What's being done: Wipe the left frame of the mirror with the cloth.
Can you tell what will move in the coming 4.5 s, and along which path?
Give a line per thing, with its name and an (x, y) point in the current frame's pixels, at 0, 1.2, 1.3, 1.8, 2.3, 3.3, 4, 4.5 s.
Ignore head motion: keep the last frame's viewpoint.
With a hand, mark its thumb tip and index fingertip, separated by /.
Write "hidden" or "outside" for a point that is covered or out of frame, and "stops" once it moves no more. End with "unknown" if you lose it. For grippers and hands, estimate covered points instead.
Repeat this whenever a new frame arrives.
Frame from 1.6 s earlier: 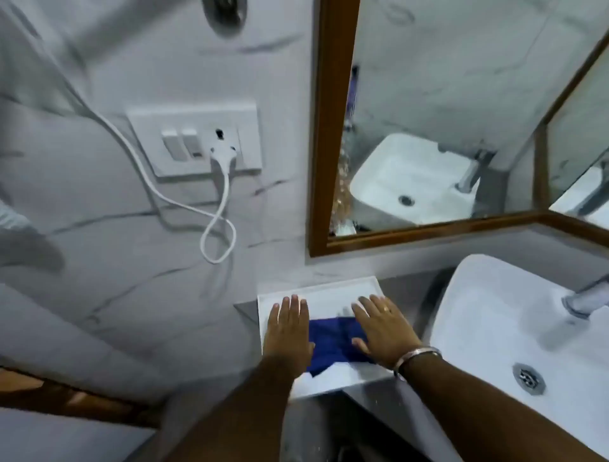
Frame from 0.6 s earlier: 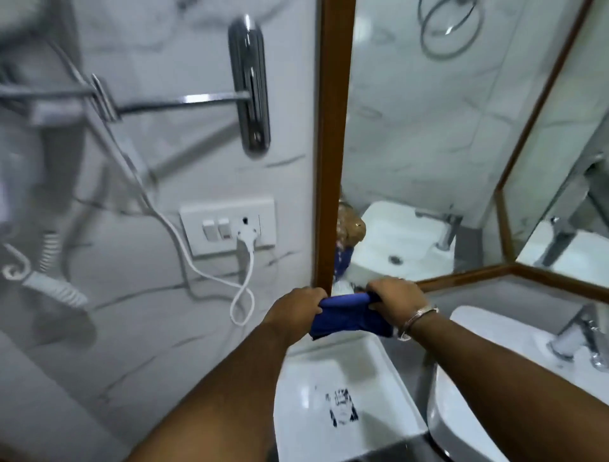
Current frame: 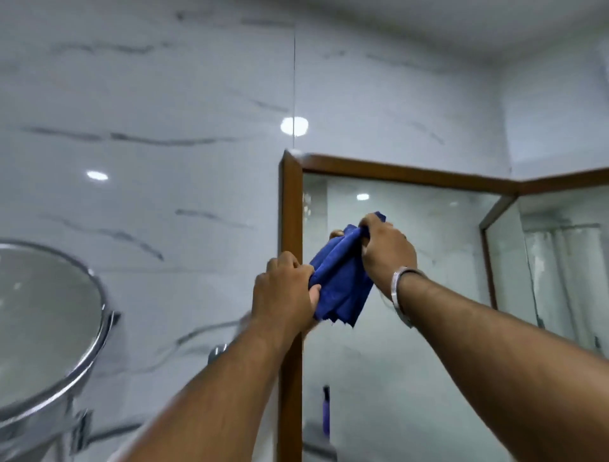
blue cloth: (344, 271) (311, 214) (316, 210) (306, 271) (312, 323) (316, 281) outside (325, 284)
left hand: (320, 286)/(308, 279) (269, 215)/(259, 178) (269, 216)/(259, 179) (268, 216)/(258, 179) (269, 255)/(260, 217) (268, 281)/(261, 240) (265, 334)/(258, 292) (260, 426)/(254, 390)
right hand: (363, 233)/(359, 233) (300, 200)/(313, 181) (308, 190)/(314, 178) (293, 274)/(309, 230) (300, 329)/(308, 293) (307, 283)/(309, 237) outside/(309, 417) (313, 285)/(327, 242)

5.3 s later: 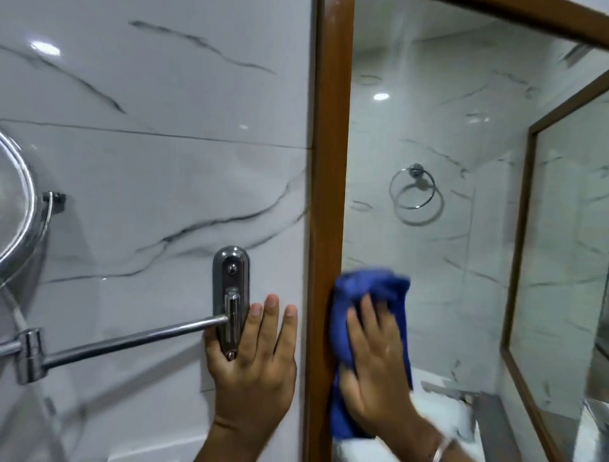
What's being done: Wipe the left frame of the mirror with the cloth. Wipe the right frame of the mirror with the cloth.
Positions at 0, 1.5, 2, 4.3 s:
blue cloth: (369, 351) (357, 461) (364, 319) outside
left hand: (284, 340)/(283, 303) (289, 349)/(286, 307) (286, 348)/(282, 309) (393, 375)/(423, 314)
right hand: (339, 363)/(345, 300) outside/(334, 434) (333, 321)/(356, 280) outside

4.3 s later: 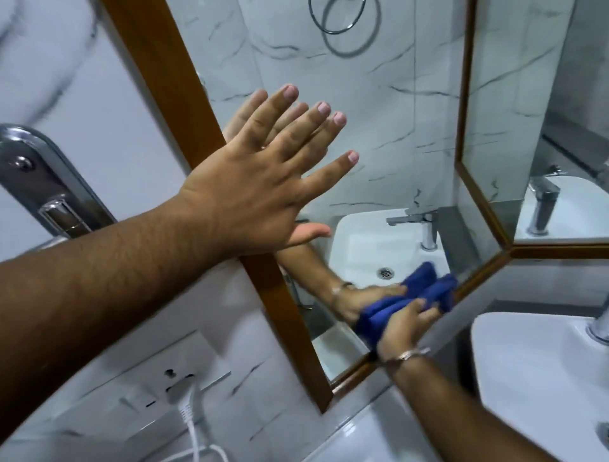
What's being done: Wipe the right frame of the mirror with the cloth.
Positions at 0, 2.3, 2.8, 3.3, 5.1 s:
blue cloth: (414, 312) outside (546, 86) outside (333, 346)
right hand: (421, 305)/(429, 305) outside (539, 71)/(557, 47) outside (344, 410)/(308, 387)

